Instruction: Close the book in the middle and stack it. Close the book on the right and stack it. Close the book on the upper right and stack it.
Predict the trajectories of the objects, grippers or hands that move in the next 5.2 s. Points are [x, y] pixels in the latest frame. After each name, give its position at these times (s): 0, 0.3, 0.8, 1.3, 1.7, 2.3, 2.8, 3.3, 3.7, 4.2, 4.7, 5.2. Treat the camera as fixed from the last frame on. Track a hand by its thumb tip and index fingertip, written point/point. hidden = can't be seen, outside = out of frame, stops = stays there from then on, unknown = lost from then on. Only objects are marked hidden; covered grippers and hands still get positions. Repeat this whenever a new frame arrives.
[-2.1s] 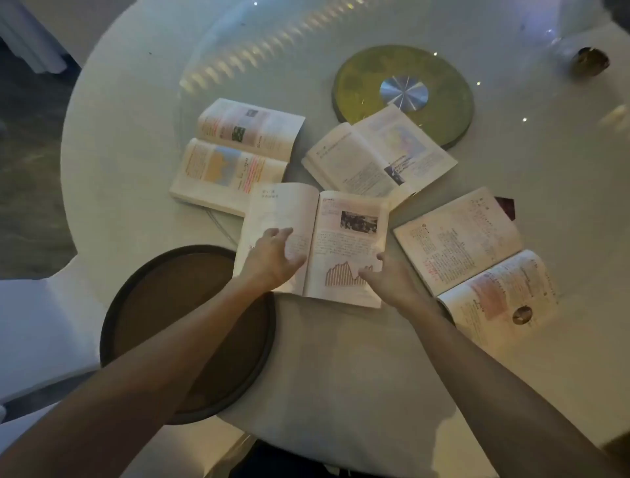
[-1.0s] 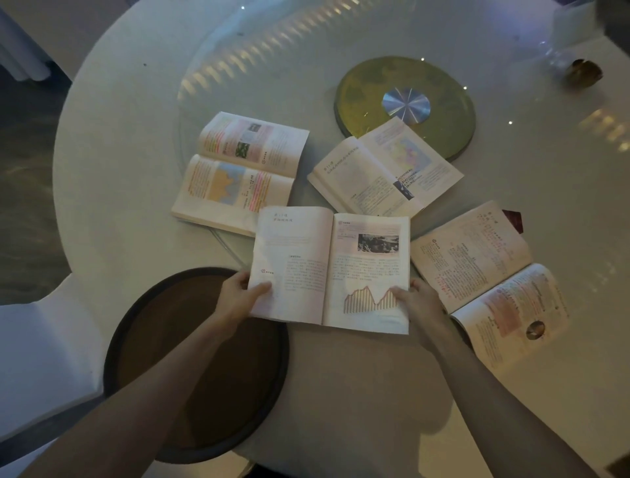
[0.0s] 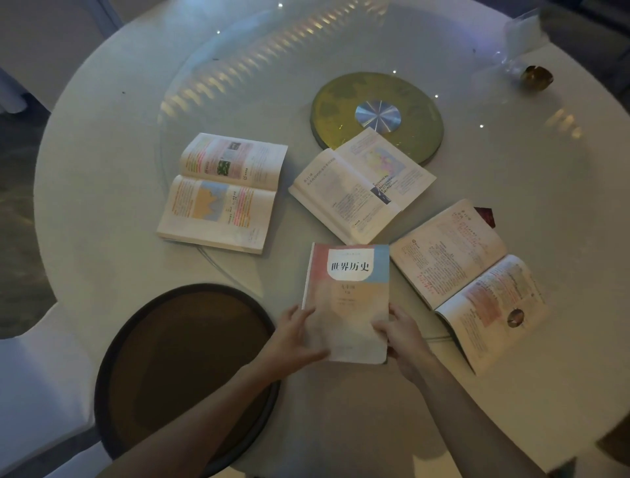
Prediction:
pale pink and blue world history book: [345, 302] [349, 313] [331, 315] [331, 315] [331, 315] [331, 315] [331, 315] [331, 315] [331, 315] hidden hidden hidden
world history book with battleship cover: [471, 282] [471, 282] [471, 282] [468, 282] [465, 285] [507, 288] [512, 301] [394, 289] [354, 314] [346, 314] [341, 330] [341, 330]
left hand: [327, 350]/[314, 310] [322, 334]/[312, 319] [408, 285]/[401, 269] [445, 258]/[423, 232] [432, 245]/[418, 238] [512, 280]/[510, 269] [483, 295]/[468, 287] [368, 296]/[367, 295] [323, 319]/[323, 322] [318, 305]/[308, 299] [338, 202]/[331, 211] [339, 197]/[335, 207]
right hand: [377, 327]/[372, 308] [384, 333]/[379, 349] [491, 323]/[485, 329] [519, 329]/[526, 342] [507, 324]/[503, 328] [559, 289]/[548, 284] [555, 300]/[550, 286] [446, 286]/[437, 278] [392, 317]/[384, 315] [388, 306]/[392, 310] [418, 182]/[422, 176] [410, 171]/[421, 170]

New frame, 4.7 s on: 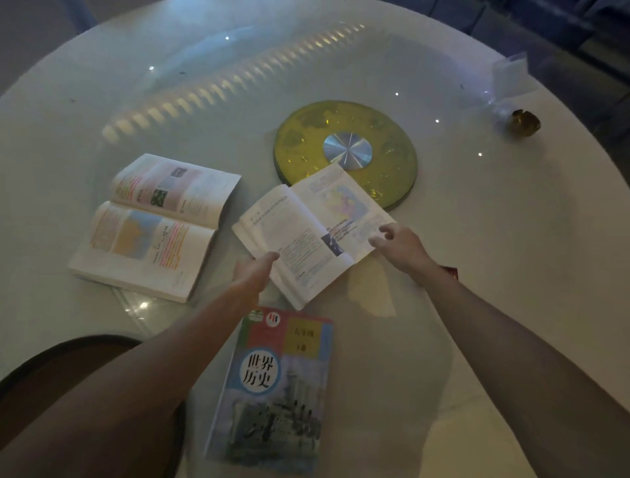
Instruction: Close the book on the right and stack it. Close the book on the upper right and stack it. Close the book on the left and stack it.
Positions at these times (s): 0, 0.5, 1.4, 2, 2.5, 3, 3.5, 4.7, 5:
Chinese history book with golden cover: [315, 233] [317, 231] [322, 227] [328, 269] [282, 349] [271, 393] [273, 391] [294, 339] [294, 339]
Chinese history book with horse chariot cover: [159, 224] [159, 224] [159, 224] [159, 224] [159, 224] [159, 224] [159, 224] [172, 227] [166, 236]
left hand: [276, 253]/[270, 261] [283, 244]/[280, 253] [299, 221]/[294, 221] [297, 296]/[298, 272] [225, 373]/[225, 361] [220, 412]/[220, 388] [230, 403]/[237, 387] [103, 272]/[100, 286] [99, 271]/[99, 277]
right hand: [371, 237]/[380, 229] [372, 218]/[386, 217] [359, 229]/[351, 216] [338, 269]/[326, 257] [322, 380]/[310, 370] [307, 437]/[314, 425] [314, 406]/[316, 405] [203, 214]/[215, 217] [196, 224]/[198, 224]

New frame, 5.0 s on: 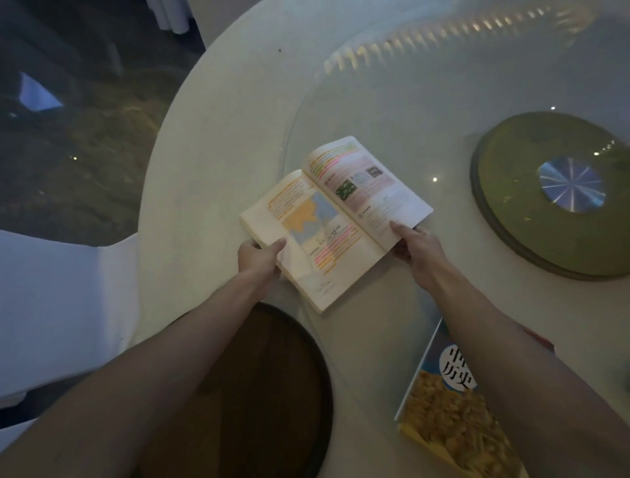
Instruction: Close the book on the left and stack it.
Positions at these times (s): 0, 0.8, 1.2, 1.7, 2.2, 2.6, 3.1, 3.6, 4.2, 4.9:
Chinese history book with horse chariot cover: [335, 219] [315, 239] [381, 278] [492, 358] [482, 394] [480, 393] [481, 393] [480, 394] [485, 397] [492, 395]
left hand: [283, 241]/[278, 245] [300, 240]/[312, 234] [355, 262]/[340, 250] [449, 343]/[438, 329] [439, 379]/[438, 360] [433, 377]/[430, 367] [436, 383]/[438, 372] [433, 388]/[438, 372] [506, 352]/[514, 315] [437, 349]/[426, 362]
right hand: [391, 225]/[387, 225] [330, 317]/[342, 268] [440, 337]/[425, 299] [532, 434]/[534, 414] outside/[518, 450] [534, 446]/[524, 465] [532, 439]/[516, 450] [528, 442]/[511, 453] outside [536, 464]/[519, 459]

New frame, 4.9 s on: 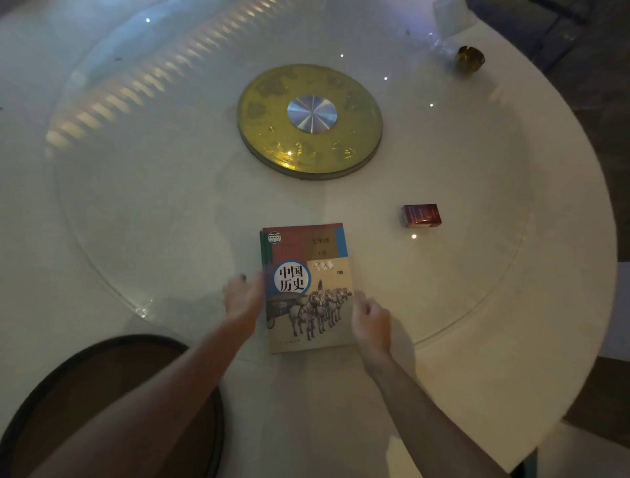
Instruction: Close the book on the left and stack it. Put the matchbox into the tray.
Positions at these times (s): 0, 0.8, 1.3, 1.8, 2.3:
small dark red matchbox: [421, 215] [421, 215] [419, 214] [362, 226] [163, 340]
left hand: [260, 279]/[261, 293] [369, 231]/[363, 230] [422, 220]/[419, 225] [361, 236]/[344, 235] [151, 370]/[134, 370]
right hand: [355, 306]/[351, 312] [436, 236]/[432, 232] [440, 220]/[434, 215] [378, 225]/[377, 223] [182, 330]/[180, 327]

